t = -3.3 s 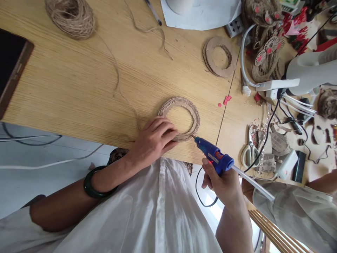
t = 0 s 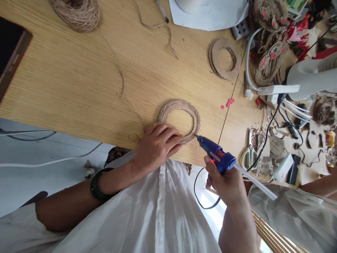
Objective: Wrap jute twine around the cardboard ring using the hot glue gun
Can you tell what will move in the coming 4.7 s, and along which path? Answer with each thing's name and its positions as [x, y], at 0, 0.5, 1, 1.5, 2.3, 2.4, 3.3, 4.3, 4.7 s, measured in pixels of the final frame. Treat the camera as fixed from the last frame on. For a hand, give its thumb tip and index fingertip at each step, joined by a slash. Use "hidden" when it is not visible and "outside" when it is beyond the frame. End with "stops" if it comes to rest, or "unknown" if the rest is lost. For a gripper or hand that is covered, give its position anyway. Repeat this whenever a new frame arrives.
blue hot glue gun: [217, 159] [219, 159] [217, 157] [221, 159] [220, 165] [218, 165] [212, 165] [220, 163] [219, 163]
left hand: [182, 143]/[185, 138] [182, 144]/[184, 139] [182, 144]/[184, 138] [184, 147]/[185, 137] [179, 143]/[180, 143] stops

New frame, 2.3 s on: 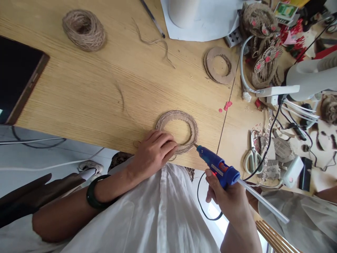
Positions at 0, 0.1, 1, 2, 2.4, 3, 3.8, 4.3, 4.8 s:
blue hot glue gun: [219, 167] [217, 167] [211, 168] [218, 165] [218, 166] [218, 166] [217, 166] [216, 164] [213, 166]
left hand: [177, 146]/[178, 146] [177, 146]/[177, 146] [180, 152]/[177, 148] [180, 151]/[177, 147] [180, 151]/[177, 147] [188, 151]/[183, 143] [177, 148]/[180, 146] stops
right hand: [206, 169]/[208, 184] [205, 169]/[207, 185] [201, 170]/[209, 191] [204, 168]/[208, 185] unknown

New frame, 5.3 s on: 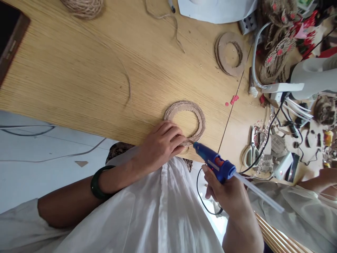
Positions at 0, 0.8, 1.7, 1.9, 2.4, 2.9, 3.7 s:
blue hot glue gun: [216, 163] [217, 163] [222, 158] [222, 159] [222, 162] [221, 163] [252, 93]
twine-wrapped cardboard ring: [184, 122] [184, 123] [185, 123] [185, 123] [185, 122] [186, 124] [196, 101]
left hand: [185, 144]/[186, 139] [185, 144]/[186, 140] [186, 145]/[191, 142] [183, 143]/[188, 143] [182, 143]/[188, 142] [185, 147]/[188, 144] [203, 121]/[202, 121]
right hand: [203, 163]/[209, 182] [204, 164]/[210, 181] [208, 160]/[210, 172] [208, 160]/[209, 172] [208, 163]/[209, 176] [208, 164]/[209, 177] [253, 96]/[236, 110]

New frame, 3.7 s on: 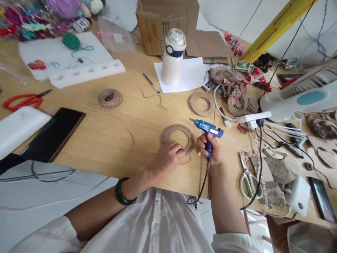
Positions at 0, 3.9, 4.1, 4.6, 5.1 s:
blue hot glue gun: [209, 131] [202, 136] [208, 134] [213, 161] [207, 158]
left hand: [184, 154]/[185, 154] [176, 155]/[182, 146] [176, 156]/[180, 153] [180, 157]/[184, 154] [180, 158]/[183, 154]
right hand: [208, 133]/[206, 143] [194, 139]/[189, 145] [202, 138]/[196, 141] [205, 163]/[204, 174] [199, 159]/[201, 174]

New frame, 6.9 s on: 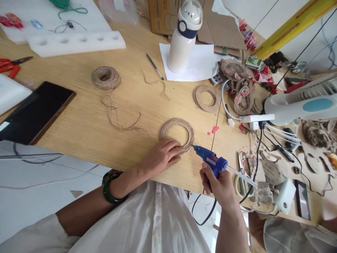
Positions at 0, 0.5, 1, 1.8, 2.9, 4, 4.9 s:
blue hot glue gun: [212, 160] [206, 163] [202, 167] [204, 163] [204, 165] [199, 168] [204, 166]
left hand: [181, 157]/[186, 151] [174, 154]/[179, 149] [175, 155]/[179, 150] [175, 154]/[180, 149] [177, 155]/[183, 150] [177, 155]/[183, 147] [177, 155]/[179, 153]
right hand: [202, 162]/[205, 177] [197, 164]/[201, 181] [193, 168]/[201, 189] [195, 164]/[200, 183] [195, 166]/[199, 183] [190, 169]/[198, 191] [194, 167]/[198, 183]

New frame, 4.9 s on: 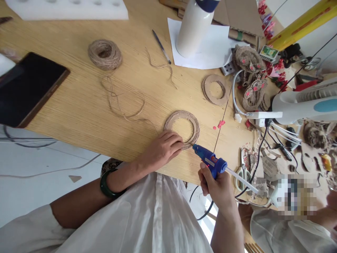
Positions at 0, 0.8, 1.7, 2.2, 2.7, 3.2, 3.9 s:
twine-wrapped cardboard ring: [181, 129] [179, 132] [176, 135] stops
left hand: [182, 149]/[185, 146] [178, 151]/[180, 146] [180, 151]/[179, 152] [180, 151]/[179, 152] [180, 156]/[180, 151] stops
right hand: [200, 162]/[203, 178] [200, 165]/[204, 186] [199, 166]/[205, 187] [199, 165]/[204, 186] [197, 167]/[203, 187] [200, 168]/[205, 186] [197, 167]/[203, 189]

